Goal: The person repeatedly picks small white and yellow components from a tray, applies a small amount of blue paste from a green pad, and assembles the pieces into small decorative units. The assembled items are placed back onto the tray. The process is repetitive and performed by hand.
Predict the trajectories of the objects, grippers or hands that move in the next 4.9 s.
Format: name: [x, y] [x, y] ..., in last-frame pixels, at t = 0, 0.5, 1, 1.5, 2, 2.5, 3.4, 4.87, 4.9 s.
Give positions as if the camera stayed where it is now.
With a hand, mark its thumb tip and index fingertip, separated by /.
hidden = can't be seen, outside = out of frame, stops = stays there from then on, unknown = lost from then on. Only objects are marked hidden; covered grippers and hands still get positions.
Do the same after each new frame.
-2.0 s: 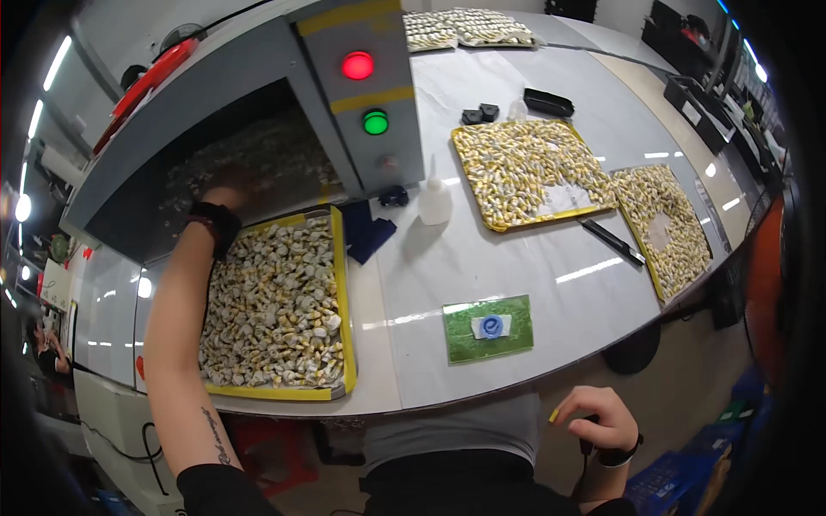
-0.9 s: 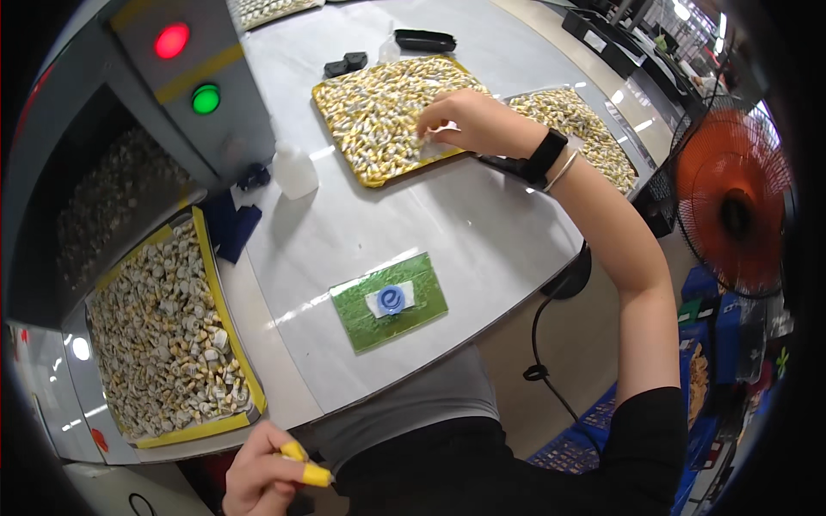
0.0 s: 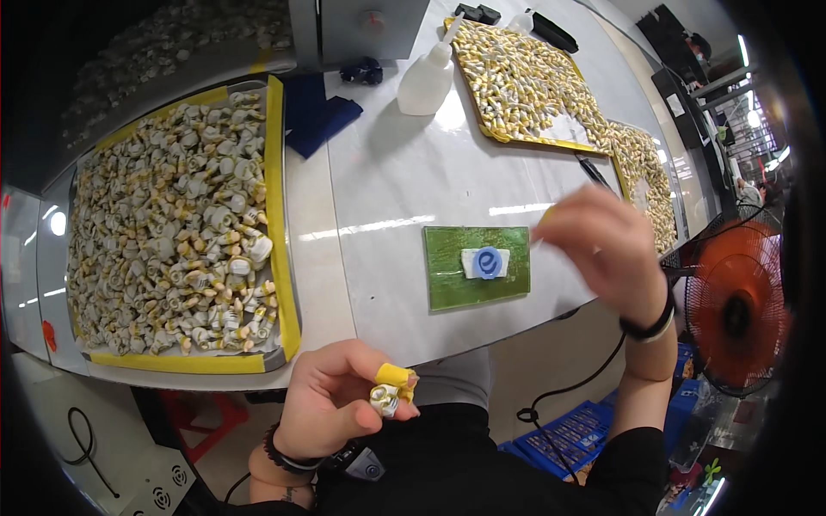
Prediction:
white and gold figurine torso: [385, 400] [387, 404] [439, 386] [439, 388] [445, 398] [459, 402] [405, 387] [416, 384] [419, 385]
white and gold figurine arm: hidden hidden [477, 356] [454, 372] [468, 389] [481, 406] [419, 399] [438, 392] [442, 395]
left hand: [367, 428]/[396, 377] [363, 418]/[402, 378] [419, 365]/[444, 385] [418, 358]/[440, 390] [435, 370]/[445, 390] [463, 424]/[465, 371] [416, 420]/[409, 370] [432, 404]/[410, 370] [435, 405]/[414, 372]
right hand: [560, 233]/[550, 222] [530, 277]/[516, 264] [501, 336]/[497, 335] [481, 364]/[469, 364] [483, 378]/[480, 363] [512, 392]/[503, 388] [655, 199]/[656, 195] [514, 278]/[506, 267] [516, 283]/[512, 273]

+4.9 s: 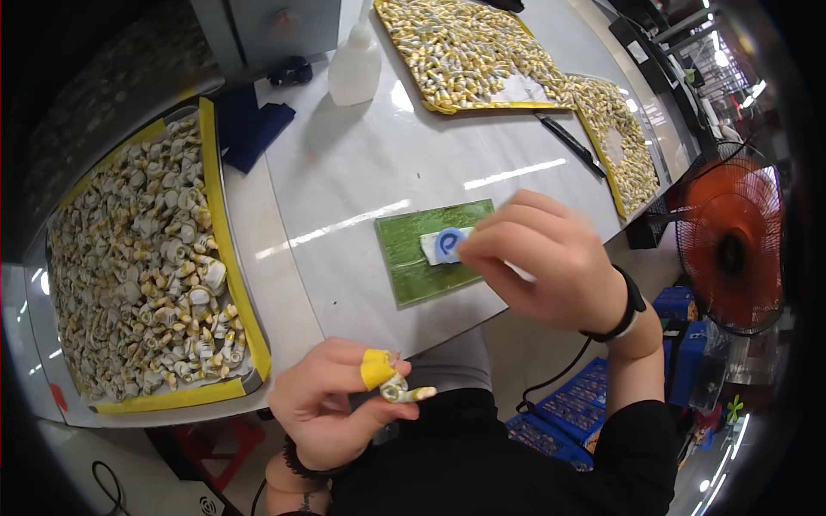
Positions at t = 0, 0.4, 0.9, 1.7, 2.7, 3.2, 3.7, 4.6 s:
white and gold figurine torso: [394, 388] [418, 410] [439, 421] [441, 402] [452, 412] [456, 408] [463, 406] hidden
white and gold figurine arm: [419, 395] [445, 417] [466, 426] [462, 428] [461, 414] [459, 402] [472, 404] hidden
white and gold figurine arm: hidden [446, 390] [458, 407] [466, 408] [478, 426] [472, 419] [484, 419] hidden
left hand: [416, 406]/[386, 376] [437, 420]/[414, 393] [461, 421]/[445, 402] [458, 408]/[437, 378] [459, 426]/[461, 404] [456, 425]/[460, 396] [461, 427]/[461, 406] [115, 114]/[117, 91]
right hand: [483, 264]/[474, 255] [466, 381]/[464, 374] [463, 399]/[480, 397] [482, 404]/[484, 394] [478, 424]/[481, 406] [479, 430]/[482, 401] [486, 423]/[481, 404] [567, 341]/[580, 319]

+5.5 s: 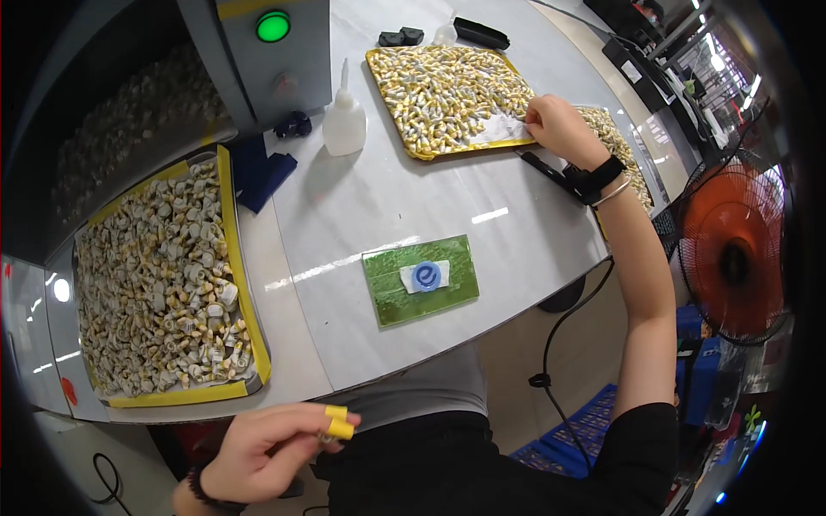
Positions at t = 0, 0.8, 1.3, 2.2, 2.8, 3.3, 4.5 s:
white and gold figurine torso: [328, 441] [338, 395] [345, 396] [407, 415] [410, 415] [330, 406] [332, 402]
white and gold figurine arm: hidden hidden hidden hidden [420, 424] [344, 416] [347, 416]
left hand: [323, 447]/[338, 435] [326, 413]/[356, 373] [321, 403]/[358, 374] [385, 398]/[416, 401] [429, 447]/[407, 394] [351, 432]/[332, 386] [347, 430]/[326, 379]
right hand: [533, 123]/[535, 122] [470, 283]/[454, 279] [454, 279]/[448, 276] [427, 393]/[406, 378] [442, 412]/[429, 417] [663, 136]/[661, 117] [605, 147]/[607, 142]

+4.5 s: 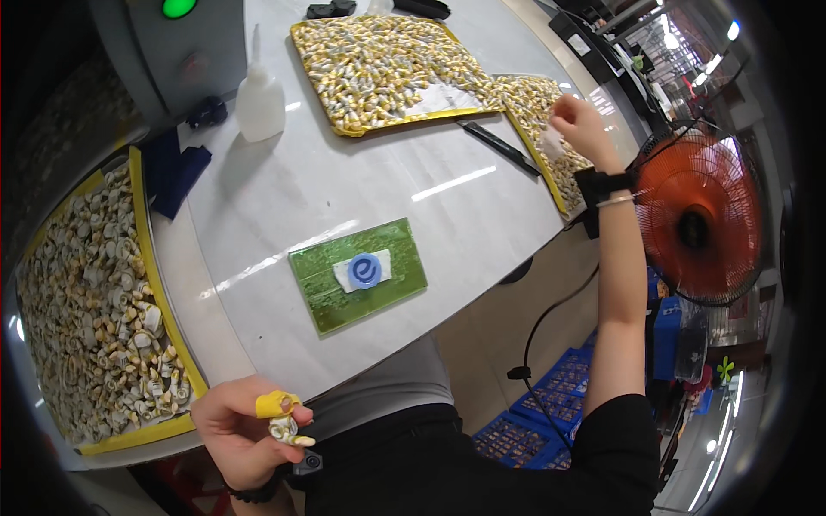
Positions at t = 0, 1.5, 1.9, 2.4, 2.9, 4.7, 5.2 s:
white and gold figurine torso: [283, 428] [343, 434] [372, 438] [388, 448] [393, 451] hidden hidden
white and gold figurine arm: [302, 441] [371, 444] [399, 445] [416, 452] [421, 455] hidden hidden
white and gold figurine arm: hidden [407, 365] [387, 424] [395, 435] [400, 439] hidden hidden
left hand: [305, 458]/[272, 402] [370, 457]/[331, 413] [394, 446]/[363, 418] [407, 450]/[375, 431] [410, 453]/[386, 430] [42, 181]/[39, 168] [220, 515]/[198, 474]
right hand: [555, 117]/[556, 112] [418, 356]/[405, 349] [401, 414]/[401, 411] [405, 429]/[413, 422] [406, 432]/[411, 424] [506, 363]/[518, 337] [509, 119]/[505, 101]

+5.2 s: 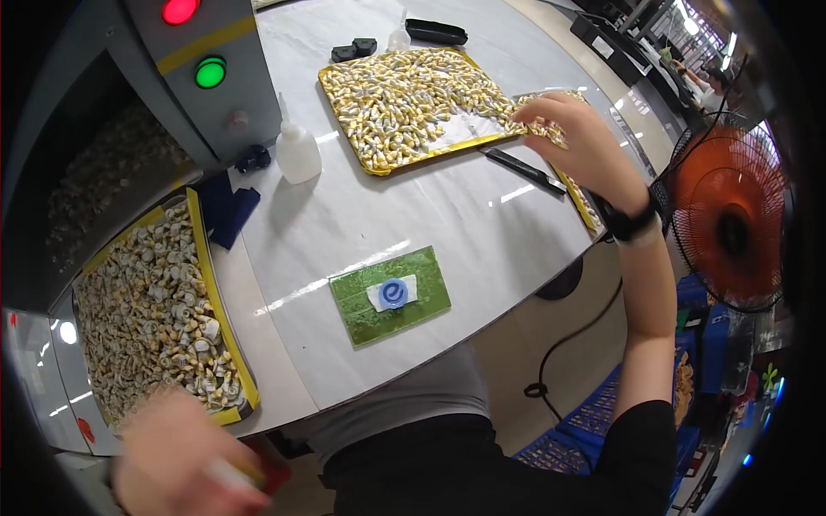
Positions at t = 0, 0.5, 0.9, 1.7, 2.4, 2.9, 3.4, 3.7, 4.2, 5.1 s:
white and gold figurine torso: hidden [325, 430] [330, 423] [319, 407] [315, 404] [361, 403] [380, 418] [389, 414] [381, 418] [329, 397]
white and gold figurine arm: hidden hidden hidden hidden hidden [385, 377] [384, 395] [383, 408] [383, 426] [344, 404]
left hand: [246, 471]/[237, 440] [327, 446]/[344, 408] [340, 442]/[347, 398] [322, 427]/[322, 391] [312, 428]/[318, 391] [343, 405]/[368, 397] [359, 402]/[381, 413] [373, 405]/[388, 404] [393, 436]/[375, 406] [340, 410]/[326, 384]
right hand: [532, 145]/[527, 127] [496, 110]/[498, 109] [485, 120]/[480, 113] [439, 287]/[444, 280] [442, 289]/[427, 286] [403, 356]/[385, 349] [396, 393]/[376, 390] [403, 395]/[387, 383] [404, 421]/[394, 421] [578, 147]/[576, 139]

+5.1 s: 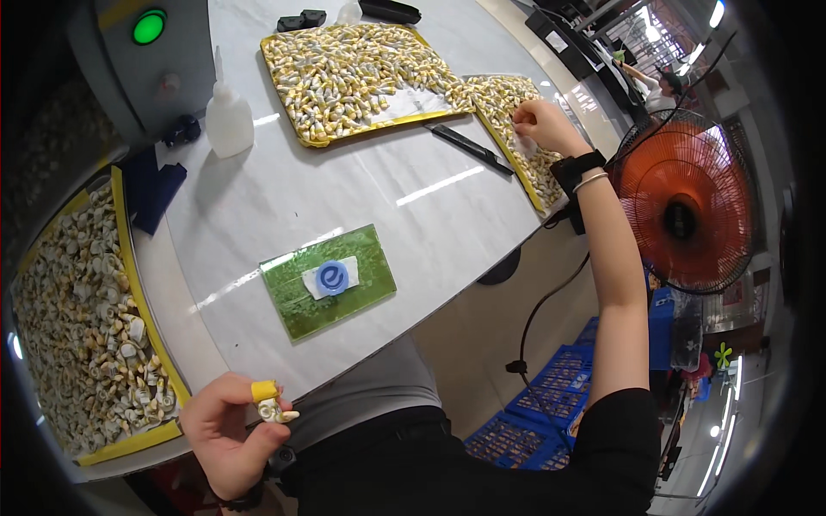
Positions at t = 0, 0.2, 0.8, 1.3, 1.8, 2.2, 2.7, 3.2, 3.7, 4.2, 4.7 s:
white and gold figurine torso: [270, 410] [273, 411] [278, 415] [291, 434] [335, 451] [345, 458] [348, 459] [329, 434] [343, 443] hidden hidden
white and gold figurine arm: [288, 417] [293, 419] [301, 421] [319, 442] [364, 458] [375, 465] [379, 466] [333, 455] [355, 454] hidden hidden
white and gold figurine arm: hidden hidden hidden [346, 366] [340, 440] [349, 448] [353, 448] [351, 450] [365, 464] hidden hidden
left hand: [285, 424]/[264, 394] [290, 427]/[269, 396] [300, 433]/[271, 397] [325, 451]/[278, 413] [378, 471]/[327, 432] [370, 460]/[331, 443] [375, 460]/[336, 438] [356, 454]/[323, 414] [355, 460]/[351, 433] [58, 345]/[46, 301] [46, 178]/[42, 162]
right hand: [519, 128]/[518, 121] [521, 106]/[521, 100] [383, 276]/[359, 270] [371, 346]/[343, 345] [360, 431]/[354, 429] [361, 438]/[363, 433] [366, 439]/[367, 430] [365, 439]/[356, 427] [368, 453]/[352, 439] [419, 415]/[402, 365] [449, 374]/[451, 341]

